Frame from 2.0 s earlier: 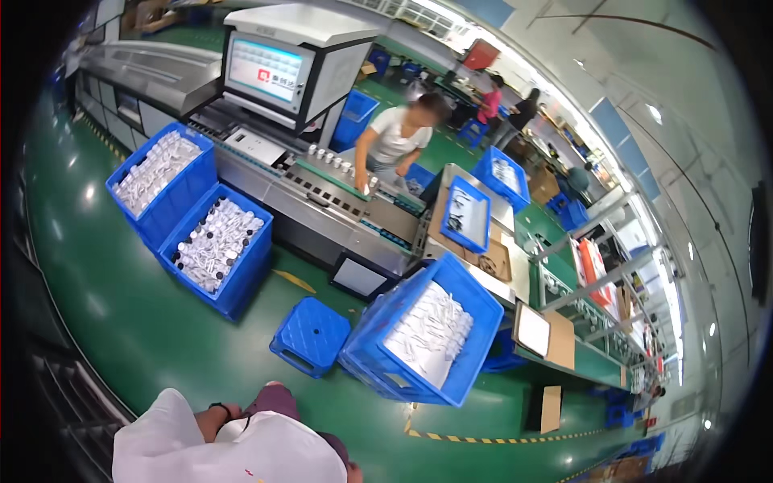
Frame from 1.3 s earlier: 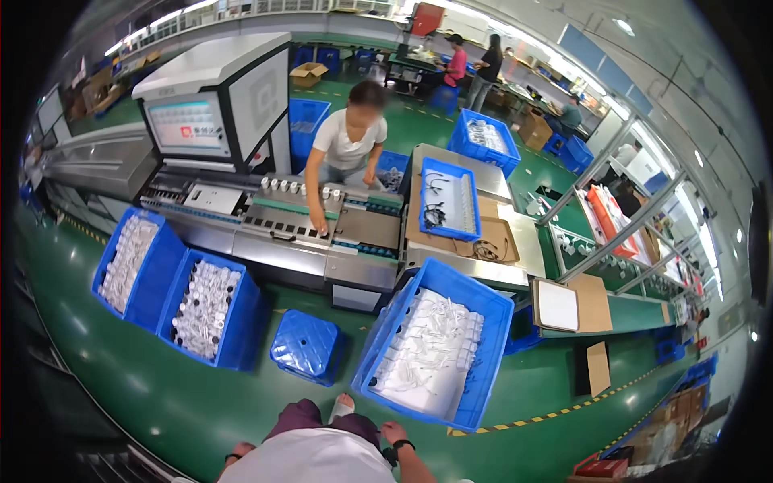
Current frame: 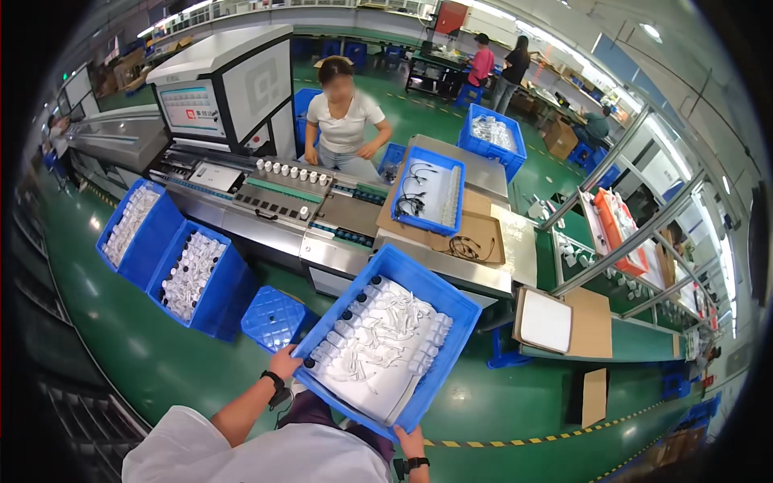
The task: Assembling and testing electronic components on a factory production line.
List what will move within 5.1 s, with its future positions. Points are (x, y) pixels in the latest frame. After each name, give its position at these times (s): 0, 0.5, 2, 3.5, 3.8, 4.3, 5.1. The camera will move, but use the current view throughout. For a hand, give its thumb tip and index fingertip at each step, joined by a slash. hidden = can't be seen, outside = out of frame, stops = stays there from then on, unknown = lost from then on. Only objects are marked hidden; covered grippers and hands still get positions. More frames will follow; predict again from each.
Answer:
bundle of short black cables: hidden hidden hidden hidden hidden (387, 396) (410, 382)
left hand: (301, 361)/(297, 349) (298, 369)/(296, 363) (387, 405)/(386, 405) (383, 402)/(376, 401) (382, 403)/(377, 403) (393, 407)/(385, 402) (419, 390)/(414, 388)
right hand: (394, 429)/(405, 424) (416, 423)/(413, 427) (443, 459)/(443, 452) (435, 449)/(432, 444) (429, 453)/(429, 449) (428, 459)/(428, 457) (435, 453)/(435, 451)

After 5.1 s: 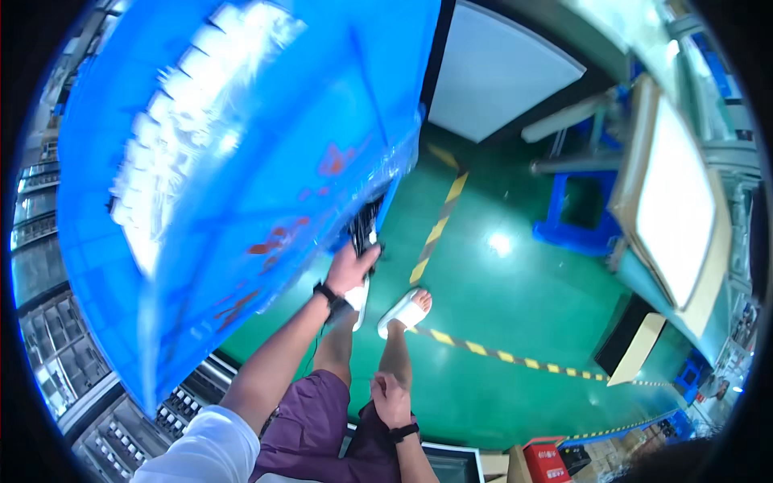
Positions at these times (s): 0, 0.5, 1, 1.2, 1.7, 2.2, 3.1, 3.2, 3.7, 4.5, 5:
bundle of short black cables: (364, 232) (336, 386) (120, 329) (104, 308) (64, 242) (68, 151) hidden hidden hidden outside outside
left hand: (377, 252)/(372, 245) (317, 420)/(326, 399) (128, 348)/(141, 335) (120, 315)/(128, 301) (63, 243)/(70, 238) (68, 142)/(69, 147) (58, 136)/(66, 139) (68, 125)/(77, 125) (82, 108)/(88, 110) (193, 129)/(203, 123) (198, 140)/(207, 142)
right hand: (374, 382)/(377, 377) (340, 413)/(343, 387) (111, 344)/(111, 325) (76, 304)/(83, 292) (63, 215)/(69, 212) unknown

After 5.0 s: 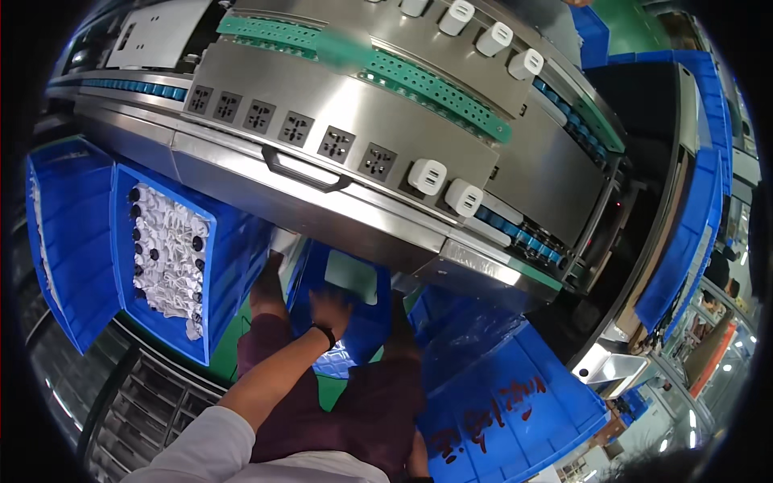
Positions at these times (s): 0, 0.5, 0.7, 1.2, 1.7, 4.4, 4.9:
blue plastic stool: (338, 314) (351, 294) (351, 294) hidden hidden hidden hidden
short black cable: hidden hidden hidden hidden hidden (692, 318) (704, 369)
left hand: (346, 312)/(349, 305) (343, 329)/(353, 309) (341, 335)/(348, 312) outside/(256, 465) unknown
right hand: (409, 428)/(416, 421) (414, 386)/(424, 377) (368, 340)/(375, 325) (390, 272)/(392, 262) (396, 251)/(394, 242) (683, 325)/(678, 316) (691, 376)/(694, 362)

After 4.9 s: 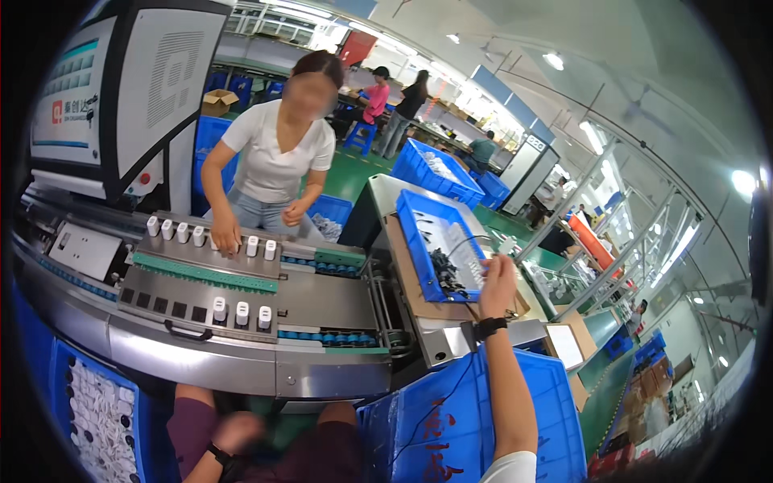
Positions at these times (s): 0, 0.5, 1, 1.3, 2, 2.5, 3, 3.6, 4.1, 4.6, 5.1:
short black cable: (469, 240) (317, 358) (207, 337) (119, 258) (139, 249) (134, 263) stops
short black cable: hidden hidden hidden hidden hidden hidden hidden (458, 260) (469, 247) (324, 358) (224, 342)
left hand: (257, 424)/(258, 419) (327, 382)/(323, 351) (225, 350)/(225, 346) (135, 269)/(134, 269) (141, 258)/(141, 261) (182, 322)/(170, 299) (174, 320)/(166, 301) (173, 321)/(166, 301) (175, 321)/(168, 301) (295, 396)/(290, 360) (226, 322)/(225, 317)
right hand: (496, 258)/(491, 256) (334, 359)/(332, 351) (328, 391)/(330, 378) (332, 387)/(332, 374) (345, 365)/(349, 355) (445, 259)/(443, 258) (437, 286)/(446, 280) (470, 266)/(472, 271) (501, 258)/(498, 260) (350, 331)/(349, 322) (371, 317)/(370, 300)

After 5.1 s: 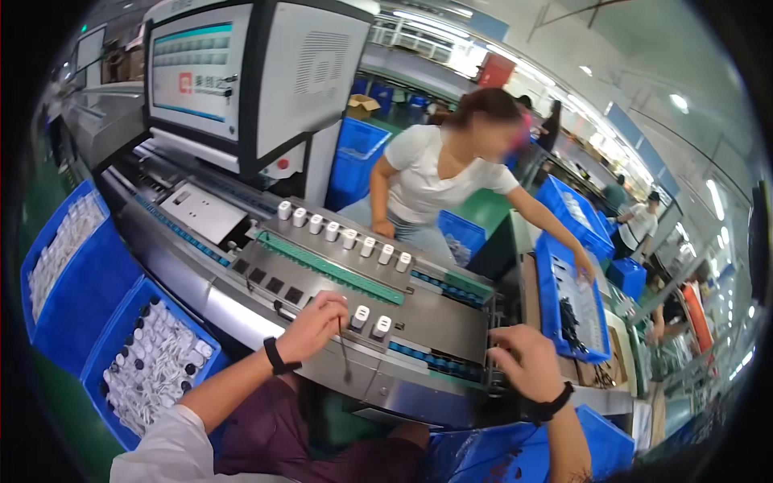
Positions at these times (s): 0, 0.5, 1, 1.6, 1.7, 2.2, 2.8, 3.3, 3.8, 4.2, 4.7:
short black cable: (342, 342) (270, 246) (273, 238) (273, 246) stops
short black cable: hidden hidden hidden hidden hidden hidden hidden hidden (564, 304) (571, 297) (586, 286)
left hand: (344, 321)/(345, 316) (274, 241)/(276, 240) (270, 241)/(271, 237) (264, 243)/(270, 241) (264, 252)/(273, 243) (266, 290)/(264, 272) (267, 293)/(265, 273) (260, 290)/(259, 273) stops
right hand: (493, 355)/(497, 337) (575, 336)/(586, 322) (567, 346)/(576, 333) (555, 343)/(568, 330) (554, 340)/(567, 327) (551, 338)/(565, 326) (568, 306)/(582, 301) (554, 318)/(557, 324) (562, 315)/(565, 320) (573, 310)/(574, 315) (604, 302)/(605, 306)

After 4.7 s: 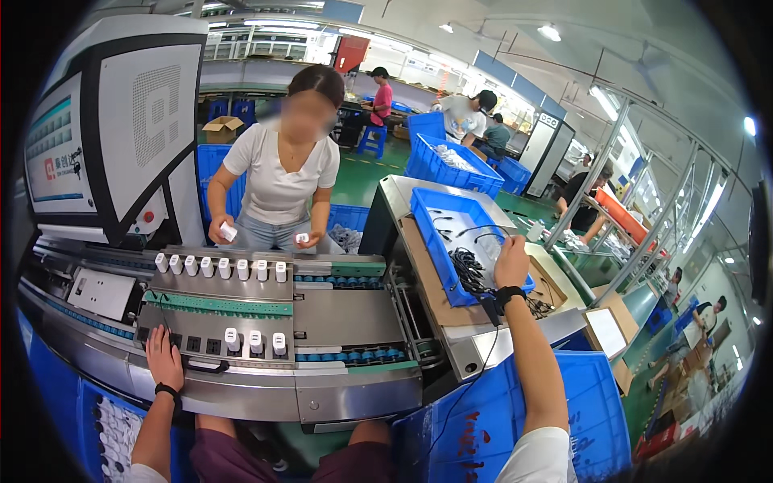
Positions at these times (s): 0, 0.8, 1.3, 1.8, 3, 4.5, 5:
short black cable: (481, 228) (416, 260) (308, 438) (318, 442) hidden (251, 433) (157, 333)
left hand: (172, 349)/(165, 332) (169, 346)/(161, 330) (311, 465)/(324, 457) (316, 449)/(324, 450) (224, 421)/(231, 426) (242, 423)/(253, 422) (161, 343)/(160, 334)
right hand: (508, 237)/(510, 241) (443, 257)/(448, 260) (325, 426)/(335, 416) (326, 450)/(328, 440) (315, 442)/(315, 435) (289, 435)/(289, 434) (289, 433)/(291, 433)

